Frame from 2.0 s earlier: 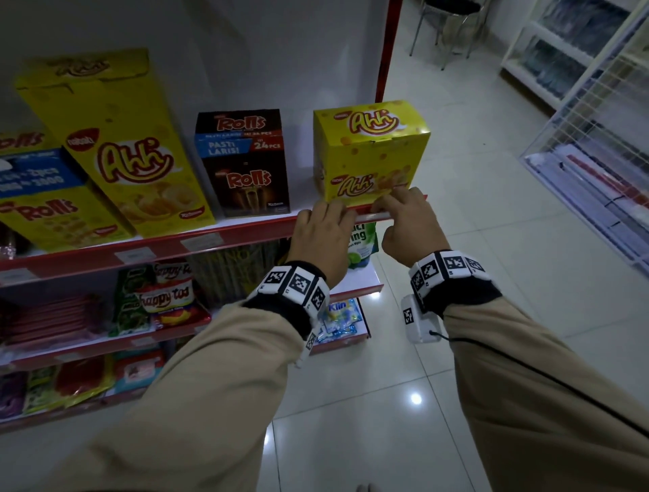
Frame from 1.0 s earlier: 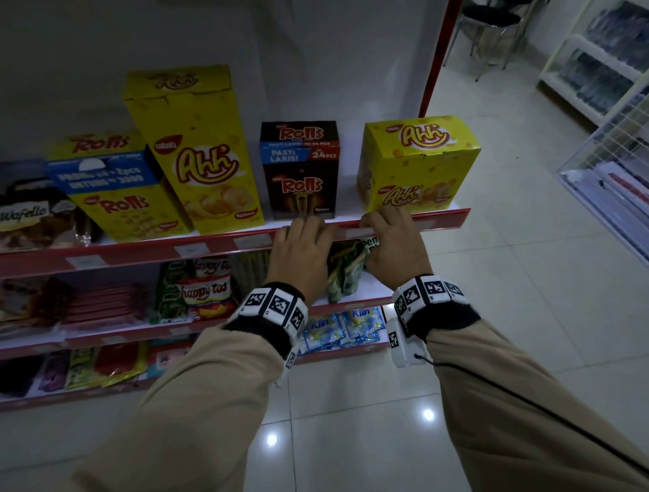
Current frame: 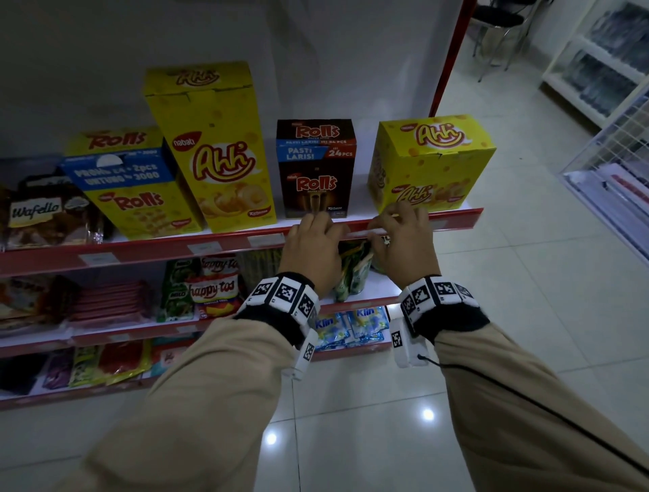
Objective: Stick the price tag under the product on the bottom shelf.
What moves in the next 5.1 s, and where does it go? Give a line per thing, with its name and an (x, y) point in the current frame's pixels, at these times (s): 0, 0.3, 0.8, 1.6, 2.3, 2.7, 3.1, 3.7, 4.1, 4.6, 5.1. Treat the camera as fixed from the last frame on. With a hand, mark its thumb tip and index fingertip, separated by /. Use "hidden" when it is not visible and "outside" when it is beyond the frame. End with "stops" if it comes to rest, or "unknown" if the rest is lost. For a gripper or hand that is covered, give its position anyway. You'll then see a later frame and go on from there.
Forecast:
small white price tag: (363, 233) (357, 216) (348, 230) (323, 227) (322, 238) stops
left hand: (330, 249)/(341, 227) (336, 233)/(336, 222) (332, 235)/(333, 227) (303, 242)/(308, 226) (299, 252)/(304, 234) (297, 251)/(303, 233) (299, 254)/(300, 240) (256, 264)/(268, 237) (231, 268)/(244, 236) (231, 275)/(247, 240) (234, 279)/(245, 242)
right hand: (377, 233)/(375, 229) (366, 218)/(366, 208) (363, 223)/(352, 222) (339, 225)/(330, 223) (339, 236)/(337, 233) (337, 236)/(336, 233) (338, 237)/(333, 233) (317, 244)/(316, 234) (282, 251)/(275, 236) (276, 256)/(271, 239) (276, 259)/(275, 244)

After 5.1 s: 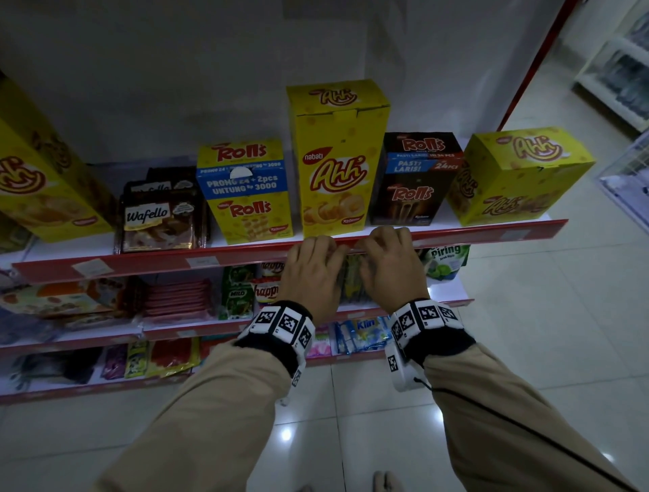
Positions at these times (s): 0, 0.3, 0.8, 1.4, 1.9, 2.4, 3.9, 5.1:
small white price tag: (353, 250) (362, 234) (352, 242) (342, 242) (345, 251) (345, 253) (356, 248) (356, 248)
small white price tag: (294, 253) (294, 253) (294, 253) (294, 253) (294, 253) (294, 253) (294, 253) (281, 246)
left hand: (332, 284)/(340, 249) (332, 257)/(335, 235) (331, 240)/(327, 243) (328, 244)/(326, 232) (316, 261)/(322, 252) (316, 260)/(323, 252) (262, 280)/(277, 249) (256, 246)/(256, 241)
right hand: (368, 265)/(369, 251) (371, 236)/(368, 233) (351, 243)/(350, 230) (355, 239)/(349, 235) (360, 252)/(360, 245) (362, 253)/(360, 247) (307, 268)/(302, 254) (274, 252)/(275, 242)

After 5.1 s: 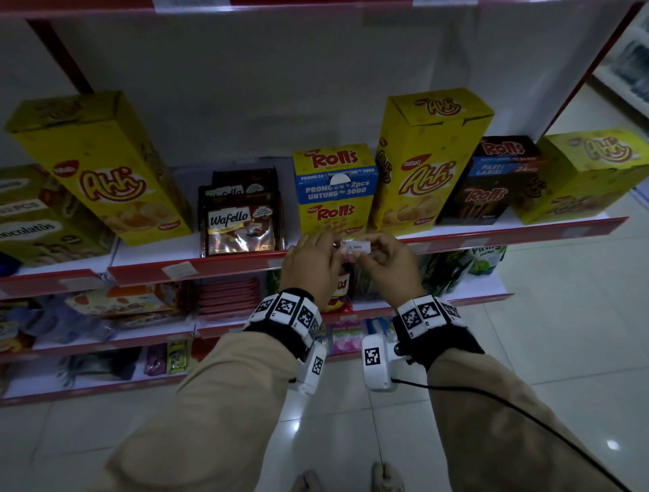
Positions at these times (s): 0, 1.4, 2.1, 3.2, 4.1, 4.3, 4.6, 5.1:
small white price tag: (356, 246) (343, 257) (341, 256) (349, 255) stops
small white price tag: (276, 263) (276, 263) (276, 263) (276, 263) (276, 263) (284, 262) (280, 239) (257, 253)
left hand: (340, 248)/(336, 243) (317, 263)/(323, 261) (312, 269)/(320, 260) (255, 299)/(270, 261) (257, 284)/(266, 259) (255, 282)/(263, 257) (247, 261)/(251, 249) (240, 265)/(243, 260)
right hand: (357, 253)/(358, 243) (359, 258)/(360, 254) (363, 260)/(359, 254) (305, 281)/(299, 262) (292, 268)/(294, 259) (294, 262)/(291, 259) (286, 253)/(291, 242) (258, 258)/(249, 239)

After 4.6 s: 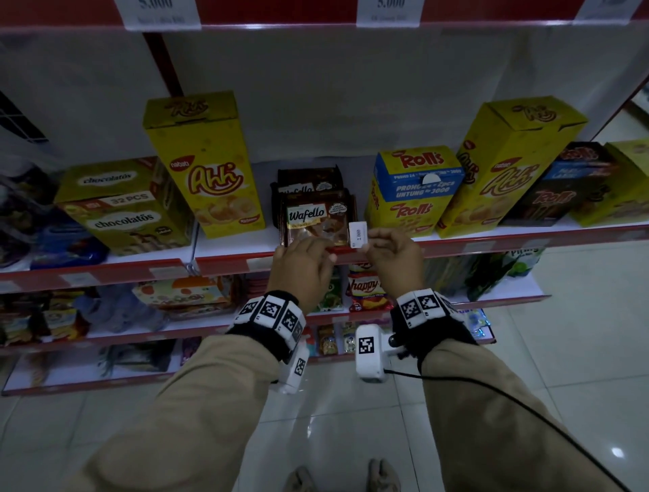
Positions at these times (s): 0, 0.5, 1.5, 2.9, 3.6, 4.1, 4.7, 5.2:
small white price tag: (358, 234) (337, 248) (330, 256) (327, 261) stops
left hand: (331, 254)/(331, 244) (322, 258)/(322, 254) (312, 267)/(311, 244) (311, 275)/(308, 256) (293, 290)/(307, 255) (237, 294)/(247, 257) (223, 302)/(243, 258) (226, 301)/(247, 261)
right hand: (366, 248)/(371, 238) (343, 252)/(335, 234) (344, 255)/(335, 249) (345, 261)/(344, 254) (344, 269)/(341, 253) (296, 280)/(290, 261) (281, 293)/(268, 263) (275, 289)/(267, 266)

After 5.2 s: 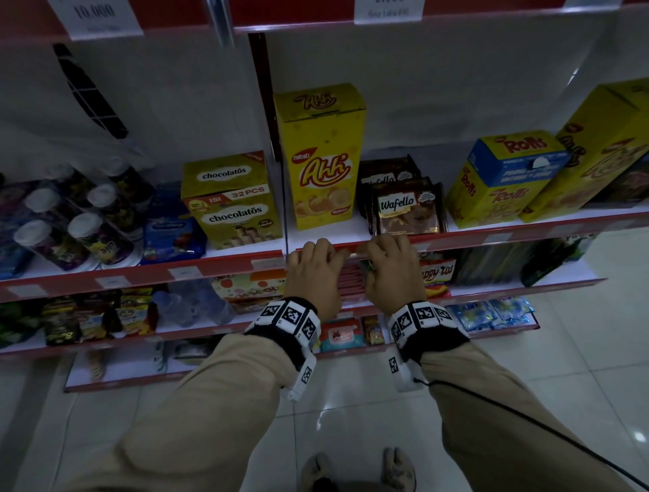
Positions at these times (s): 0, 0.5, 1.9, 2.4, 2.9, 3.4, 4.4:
small white price tag: (353, 256) (360, 235) (337, 244) (339, 256) stops
left hand: (329, 289)/(345, 250) (337, 261)/(339, 237) (331, 254)/(327, 239) (323, 258)/(319, 256) (328, 253)/(320, 251) (308, 262)/(318, 254) (235, 292)/(243, 257)
right hand: (376, 276)/(366, 254) (371, 239)/(369, 237) (353, 238)/(347, 236) (350, 257)/(354, 251) (355, 254)/(356, 252) (365, 261)/(358, 250) (271, 276)/(281, 246)

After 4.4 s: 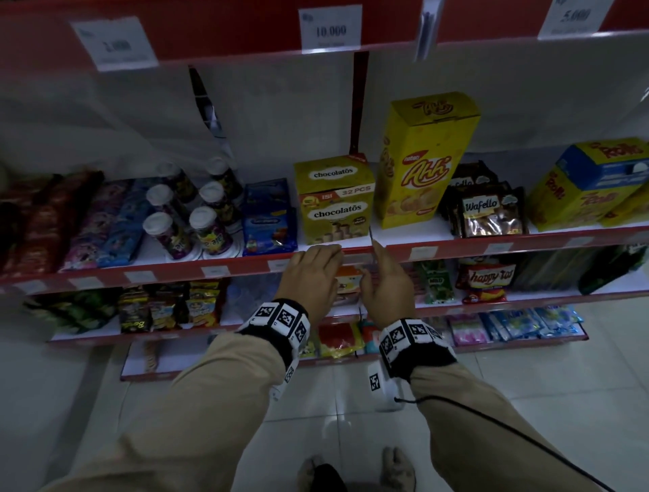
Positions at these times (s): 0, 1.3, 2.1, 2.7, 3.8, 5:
small white price tag: (356, 258) (345, 261) (349, 253) (346, 244) (347, 262) (358, 259)
left hand: (332, 284)/(338, 252) (336, 276)/(335, 249) (336, 254)/(332, 254) (330, 256)/(330, 249) (332, 260)/(327, 257) (265, 284)/(268, 254)
right hand: (366, 270)/(374, 242) (364, 263)/(357, 261) (346, 255)/(350, 248) (364, 239)/(357, 236) (360, 262)/(364, 260) (307, 273)/(302, 260)

